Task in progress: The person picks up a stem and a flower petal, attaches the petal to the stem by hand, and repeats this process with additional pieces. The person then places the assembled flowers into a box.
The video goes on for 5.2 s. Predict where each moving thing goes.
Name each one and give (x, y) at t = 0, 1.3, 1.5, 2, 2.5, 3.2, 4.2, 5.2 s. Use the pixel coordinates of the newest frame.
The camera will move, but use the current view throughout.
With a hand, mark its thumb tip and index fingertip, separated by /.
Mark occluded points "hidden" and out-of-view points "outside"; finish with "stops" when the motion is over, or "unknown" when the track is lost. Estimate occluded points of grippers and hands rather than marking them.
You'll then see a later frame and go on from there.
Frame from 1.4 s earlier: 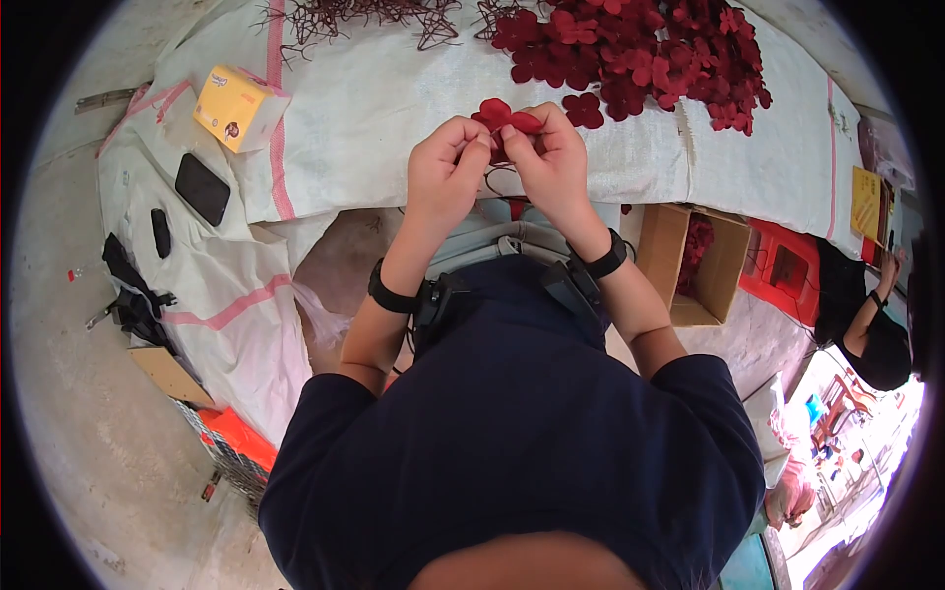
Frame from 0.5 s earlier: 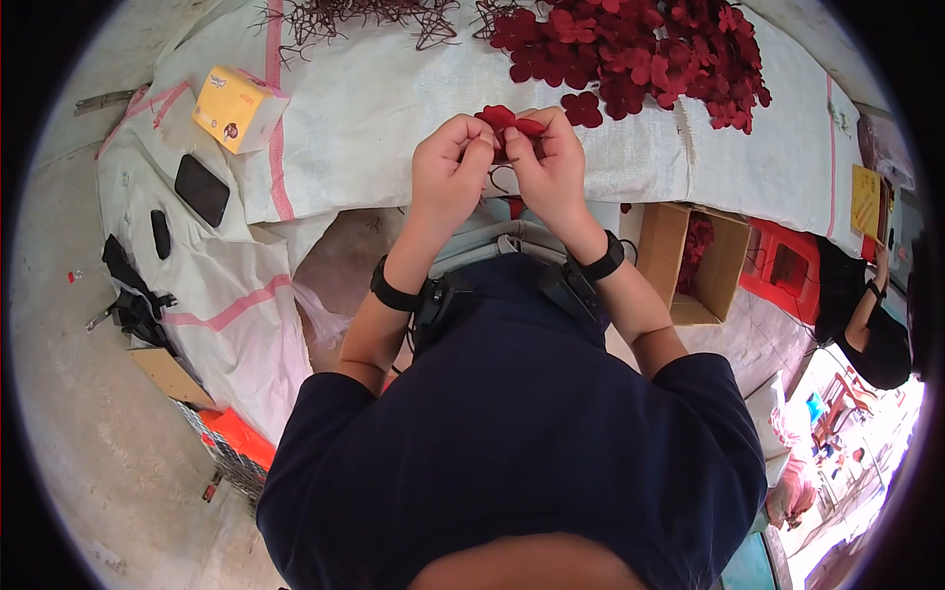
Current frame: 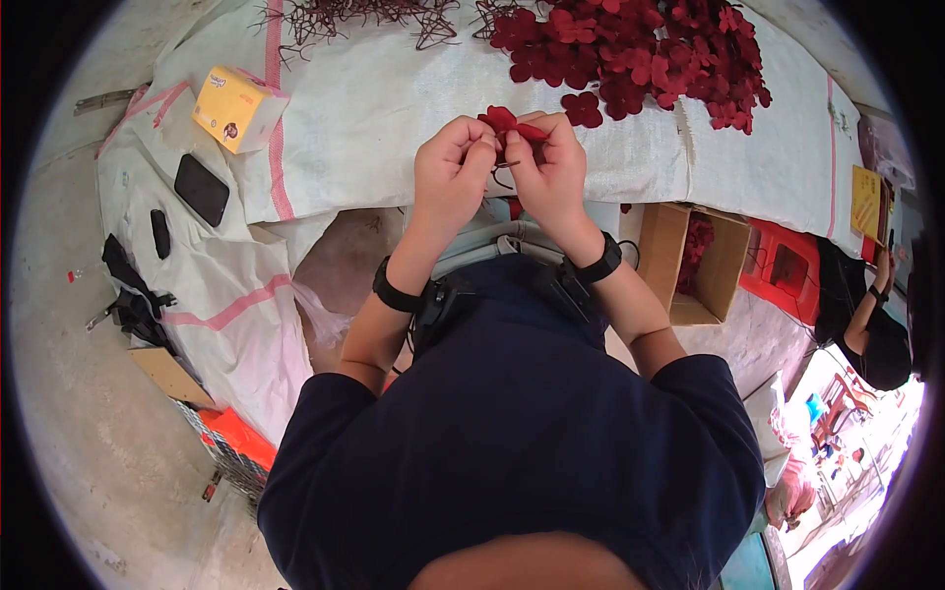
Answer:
thin branched stem with red petals: (499, 156) (503, 158) (504, 158) (502, 157) (503, 156) (496, 153) (443, 137) (490, 152)
red fabric flower petal: (509, 124) (512, 125) (516, 126) (514, 135) (515, 134) (496, 123) (447, 119) hidden
red fabric flower petal: (582, 109) (582, 109) (582, 109) (582, 109) (582, 109) (582, 109) (556, 77) (499, 112)
right hand: (509, 134)/(519, 130) (508, 129)/(515, 133) (510, 131)/(515, 134) (508, 135)/(513, 138) (510, 132)/(512, 133) (504, 121)/(501, 126) (560, 76)/(551, 49) (506, 123)/(498, 117)

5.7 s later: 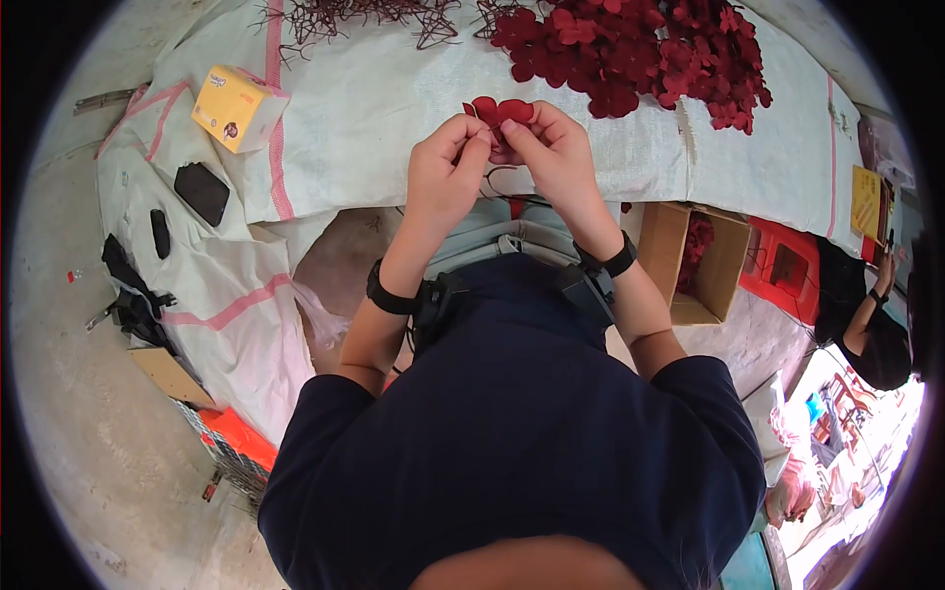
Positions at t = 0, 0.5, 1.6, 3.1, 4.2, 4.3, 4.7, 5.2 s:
thin branched stem with red petals: (495, 153) (494, 154) (500, 149) (475, 125) stops
red fabric flower petal: (503, 115) hidden (504, 123) (478, 96) hidden hidden hidden hidden
red fabric flower petal: (611, 99) (611, 99) (611, 99) (562, 97) (498, 115) (501, 109) (499, 123) (502, 120)
left hand: (483, 136)/(488, 141) (484, 137)/(489, 142) (491, 135)/(495, 143) (461, 131)/(466, 120) (474, 131)/(468, 125) (476, 130)/(471, 129) stops

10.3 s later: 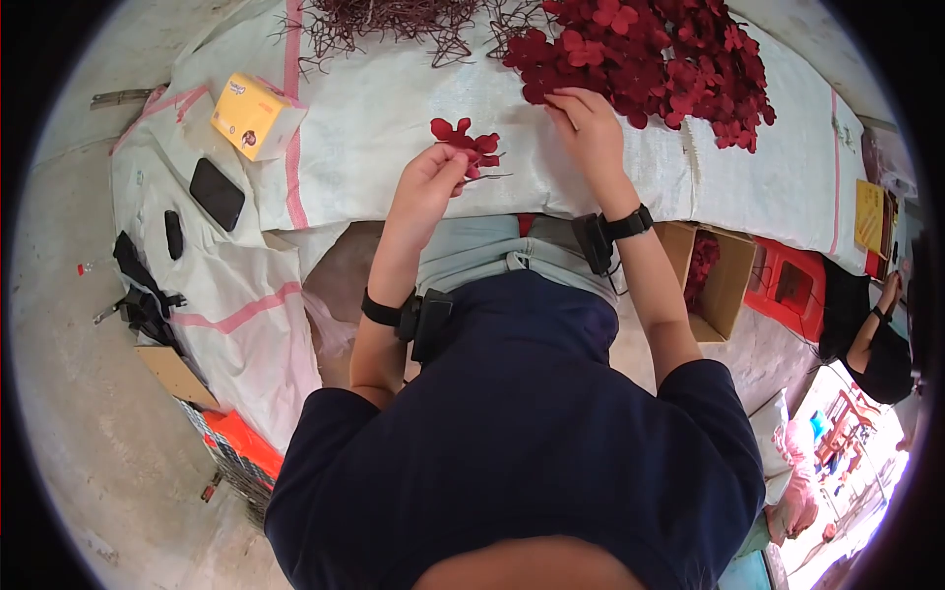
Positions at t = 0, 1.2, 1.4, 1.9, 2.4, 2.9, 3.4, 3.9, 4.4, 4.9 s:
thin branched stem with red petals: (468, 150) (484, 161) (488, 161) stops
red fabric flower petal: (543, 88) (502, 140) (502, 137) (504, 141) (508, 139) (508, 140) (509, 140) (505, 143) (505, 148) (499, 139)
left hand: (459, 160)/(470, 157) (482, 167)/(484, 157) (482, 166)/(485, 159) (478, 160)/(479, 160) (479, 160)/(479, 163) (480, 159)/(480, 161) (482, 159)/(482, 162) (484, 162)/(484, 164) (486, 166)/(488, 168) (486, 157)/(489, 151)
right hand: (557, 107)/(553, 93) (509, 148)/(507, 147) (516, 143)/(511, 139) (504, 149)/(502, 144) (501, 145)/(500, 147) (502, 145)/(502, 147) (501, 145)/(500, 148) (504, 149)/(504, 150) (504, 153)/(503, 156) (502, 143)/(499, 143)

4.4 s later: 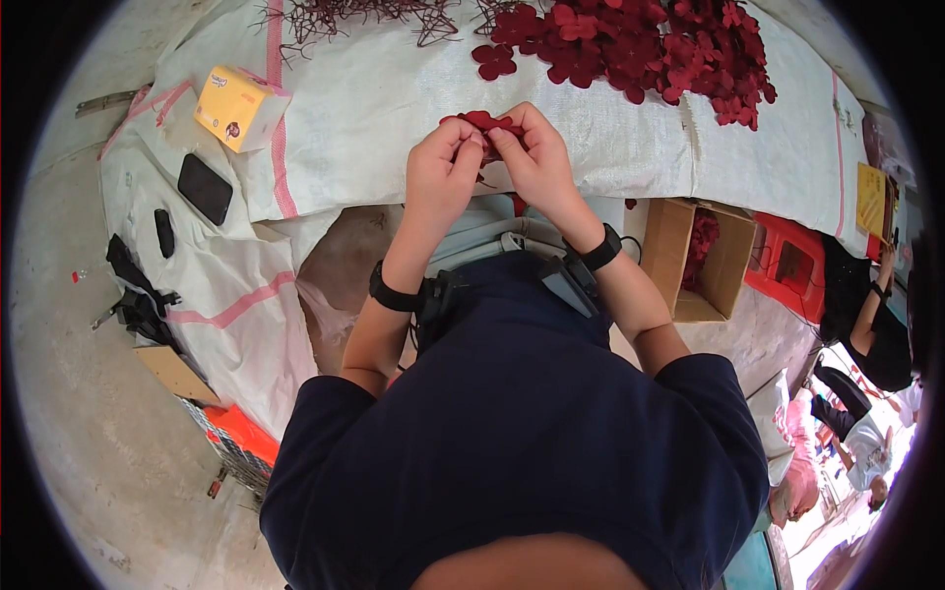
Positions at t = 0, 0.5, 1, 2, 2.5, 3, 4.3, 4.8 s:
thin branched stem with red petals: (486, 145) (481, 141) (437, 123) (466, 142) (469, 141) (473, 142) stops
red fabric flower petal: (493, 60) (493, 60) (493, 60) (482, 114) (485, 112) (488, 111) stops
left hand: (475, 144)/(477, 146) (475, 134)/(478, 129) (424, 135)/(426, 120) (461, 137)/(455, 140) (462, 139)/(460, 137) (461, 136)/(466, 136) stops
right hand: (493, 130)/(493, 132) (491, 119)/(489, 120) (506, 98)/(498, 76) (484, 123)/(482, 117) (487, 120)/(480, 118) stops

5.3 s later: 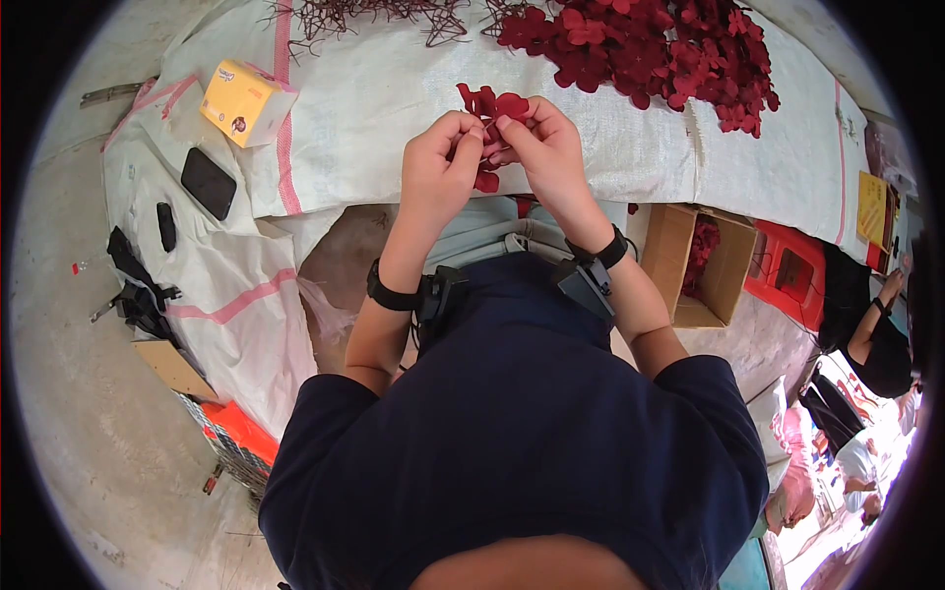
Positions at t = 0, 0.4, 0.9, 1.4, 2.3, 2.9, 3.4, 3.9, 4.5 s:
thin branched stem with red petals: (487, 140) (487, 139) (486, 140) (489, 141) (490, 144) (493, 146) (486, 147) (472, 155) (416, 166)
red fabric flower petal: hidden hidden hidden hidden hidden (495, 109) (486, 85) stops
left hand: (474, 134)/(481, 134) (475, 132)/(484, 137) (474, 134)/(484, 134) (477, 137)/(485, 140) (482, 136)/(489, 141) (484, 136)/(493, 141) (475, 133)/(482, 138) (456, 137)/(455, 128) (405, 160)/(408, 147)

